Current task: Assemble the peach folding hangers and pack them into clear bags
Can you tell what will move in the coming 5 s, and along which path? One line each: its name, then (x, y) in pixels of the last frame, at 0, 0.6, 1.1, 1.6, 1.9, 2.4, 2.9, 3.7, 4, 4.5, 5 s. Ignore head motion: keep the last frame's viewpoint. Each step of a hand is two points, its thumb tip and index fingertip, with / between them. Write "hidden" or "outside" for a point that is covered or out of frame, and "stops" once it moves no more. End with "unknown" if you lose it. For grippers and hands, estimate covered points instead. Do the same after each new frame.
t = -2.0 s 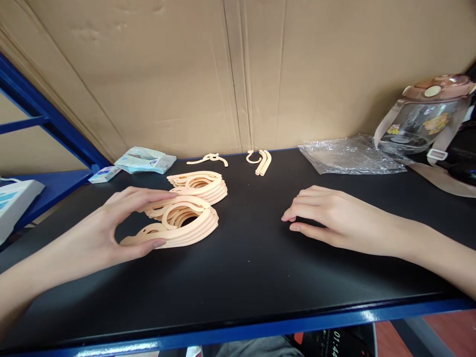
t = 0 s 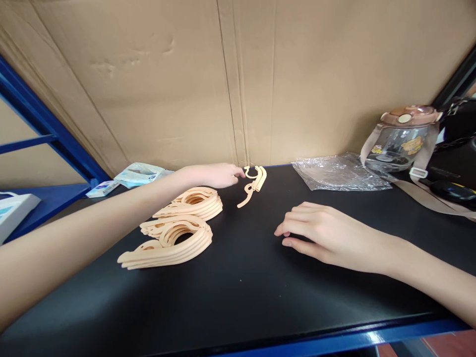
small peach hanger end piece: (265, 211) (265, 211) (265, 211) (265, 211) (265, 211) (265, 211) (265, 211) (254, 210) (249, 217) (267, 244) (261, 239)
small peach hanger end piece: (248, 194) (258, 198) (287, 211) (287, 211) (287, 211) (287, 211) (287, 211) (287, 211) (287, 229) (277, 232) (277, 232)
peach hanger hook: (251, 174) (248, 176) (259, 188) (261, 196) (262, 195) (263, 196) (263, 195) (264, 205) (267, 210) (265, 212) (264, 196)
long peach hanger arm: (258, 178) (268, 185) (276, 192) (276, 194) (277, 194) (277, 193) (278, 193) (281, 201) (282, 207) (281, 209) (271, 202)
long peach hanger arm: (263, 178) (272, 184) (280, 189) (279, 191) (280, 191) (280, 191) (281, 190) (284, 198) (285, 204) (284, 206) (274, 197)
left hand: (238, 182)/(245, 179) (239, 194)/(252, 197) (233, 221)/(243, 195) (206, 211)/(209, 190) (207, 207)/(209, 188) (206, 209)/(209, 190) (207, 208)/(213, 187) (286, 269)/(280, 232) (280, 273)/(275, 236) (272, 277)/(287, 252) (278, 278)/(276, 237)
right hand: (286, 240)/(281, 241) (256, 177)/(252, 178) (269, 184)/(270, 194) (276, 200)/(271, 201) (275, 203)/(270, 202) (276, 204)/(271, 204) (277, 205)/(271, 204) (280, 206)/(275, 214) (281, 219)/(276, 217) (279, 218)/(273, 216) (278, 206)/(276, 208)

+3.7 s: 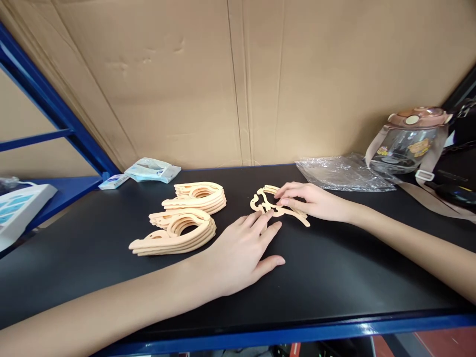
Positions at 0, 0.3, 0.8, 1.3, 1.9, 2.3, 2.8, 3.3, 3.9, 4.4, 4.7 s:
small peach hanger end piece: (257, 206) (251, 213) (267, 239) (262, 234) (261, 233) (262, 230) (263, 227) (256, 226) (253, 223) (247, 218) (246, 217)
small peach hanger end piece: (289, 212) (288, 224) (278, 226) (278, 226) (278, 226) (269, 220) (264, 220) (264, 223) (259, 221) (253, 216) (252, 216)
long peach hanger arm: (286, 194) (287, 200) (285, 202) (276, 193) stops
left hand: (286, 261)/(281, 227) (280, 264)/(276, 231) (272, 267)/(287, 245) (278, 269)/(277, 232) (263, 253)/(265, 247) (268, 262)/(269, 248) (274, 268)/(272, 242) (274, 265)/(272, 245) (267, 260)/(264, 240) (266, 258)/(261, 237) (264, 256)/(259, 239)
right hand: (282, 202)/(277, 211) (282, 215)/(277, 213) (280, 214)/(275, 212) (280, 202)/(278, 204) (278, 215)/(274, 212) (276, 221)/(282, 225) (270, 218)/(281, 227) (269, 218)/(280, 229) (266, 227)/(274, 235) (269, 226)/(263, 229) (271, 220)/(264, 220)

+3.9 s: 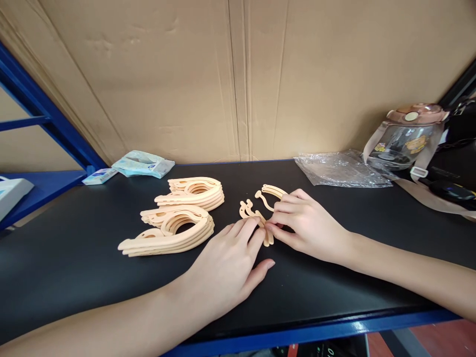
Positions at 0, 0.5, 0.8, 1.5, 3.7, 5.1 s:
small peach hanger end piece: (253, 220) (247, 215) (246, 214) (241, 200) stops
small peach hanger end piece: (260, 218) (254, 213) (252, 213) (248, 201) stops
peach hanger hook: (266, 202) (266, 202) (265, 202) (281, 171) (303, 174) (291, 177)
long peach hanger arm: (276, 192) (276, 192) (276, 192) (276, 192) (276, 192) (271, 243)
left hand: (269, 258)/(265, 237) (268, 256)/(261, 235) (265, 254)/(259, 236) (260, 239)/(251, 211) (289, 286)/(293, 275) (258, 252)/(265, 258)
right hand: (268, 224)/(275, 232) (270, 223)/(263, 226) (273, 217)/(265, 216) (294, 175)/(292, 181) (296, 175)/(295, 178) (287, 189)/(280, 193)

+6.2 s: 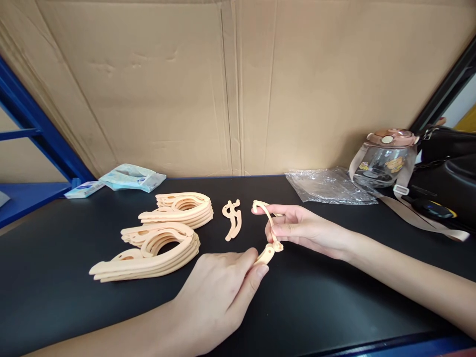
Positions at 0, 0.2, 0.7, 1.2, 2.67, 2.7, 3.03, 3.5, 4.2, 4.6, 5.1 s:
peach hanger hook: (269, 220) (267, 219) (265, 215) (255, 214) (253, 224) (253, 225) (244, 216) (239, 203) (259, 216) (271, 208) (284, 207)
long peach hanger arm: (262, 259) (261, 259) (261, 256) (240, 274) (222, 298) (221, 298) (220, 295) (249, 249) (267, 265) (268, 255) (295, 237)
long peach hanger arm: (276, 215) (276, 215) (276, 215) (278, 214) (281, 237) (281, 237) (281, 234) (281, 214) (263, 203) (271, 199) (281, 201)
left hand: (262, 263)/(246, 287) (261, 266)/(251, 286) (256, 259)/(253, 272) (266, 256)/(264, 249) (262, 246)/(272, 236) (262, 246)/(272, 236) (259, 241)/(264, 228) (259, 244)/(257, 220) (272, 268)/(275, 236) (269, 267)/(275, 241) (254, 259)/(250, 233)
right hand: (270, 232)/(250, 211) (268, 234)/(251, 216) (262, 239)/(258, 219) (274, 211)/(274, 209) (277, 255)/(272, 251) (277, 255)/(273, 251) (273, 243)/(273, 245) (273, 223)/(276, 220) (268, 233)/(259, 212) (282, 211)/(271, 201) (289, 201)/(282, 195)

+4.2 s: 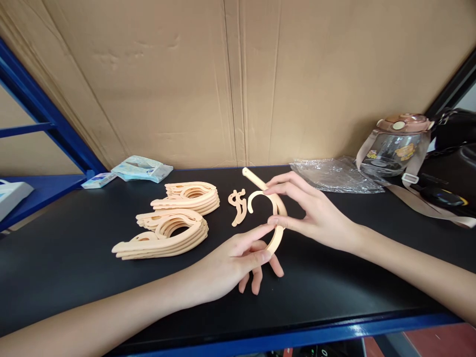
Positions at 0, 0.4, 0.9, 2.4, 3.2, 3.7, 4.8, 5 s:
small peach hanger end piece: (238, 208) (238, 208) (236, 205) (255, 241) (253, 248) (255, 253) (258, 256) (258, 260)
peach hanger hook: (263, 201) (276, 194) (288, 195) (274, 194) (270, 197) (276, 222) stops
long peach hanger arm: (271, 247) (273, 239) (298, 224) (287, 234) (287, 240) (295, 244) (285, 250) (283, 252)
long peach hanger arm: (268, 188) (275, 186) (285, 189) (280, 190) (273, 192) (268, 217) (268, 215) (268, 219)
left hand: (276, 248)/(279, 221) (273, 247)/(279, 225) (258, 241)/(255, 218) (255, 245)/(248, 241) (255, 254)/(257, 245) (261, 255)/(255, 266) (271, 262)/(252, 271) (265, 265)/(253, 275)
right hand: (272, 217)/(264, 198) (286, 198)/(275, 188) (293, 189)/(286, 184) (286, 252)/(281, 246) (288, 260)/(280, 251) (296, 263)/(287, 254) (281, 267)/(287, 260) (280, 264)/(284, 262)

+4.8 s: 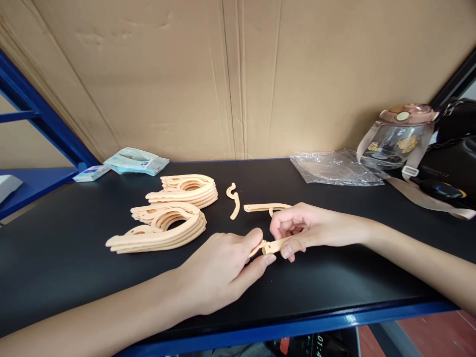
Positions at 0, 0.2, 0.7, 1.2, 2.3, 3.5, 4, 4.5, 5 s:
small peach hanger end piece: (257, 249) (257, 253) (216, 227) (267, 227) (287, 186) (253, 193) (254, 193) (252, 194) (239, 194)
small peach hanger end piece: (236, 201) (236, 201) (236, 201) (236, 201) (241, 204) (273, 240) (298, 213) (320, 234) (312, 236)
peach hanger hook: (273, 211) (273, 215) (273, 206) hidden (270, 198) (265, 216) (267, 218) (264, 217) (249, 209)
long peach hanger arm: (284, 243) (282, 245) (287, 249) (289, 245) hidden (241, 201) (244, 198) (241, 201) (232, 202)
long peach hanger arm: (267, 207) (267, 212) (271, 200) (280, 190) (268, 204) hidden (276, 230) (281, 243) (285, 255)
left hand: (270, 255)/(251, 264) (264, 258)/(251, 268) (259, 258)/(258, 270) (257, 249)/(266, 266) (260, 243)/(261, 216) (269, 249)/(265, 253) (267, 247)/(274, 234) (256, 255)/(279, 259) (255, 260)/(277, 273)
right hand: (281, 260)/(286, 253) (279, 257)/(283, 254) (276, 234)/(273, 237) (275, 211)/(273, 214) (275, 221)/(269, 208) (288, 266)/(290, 247) (296, 181)/(294, 195) (282, 217)/(274, 228) (279, 221)/(277, 232)

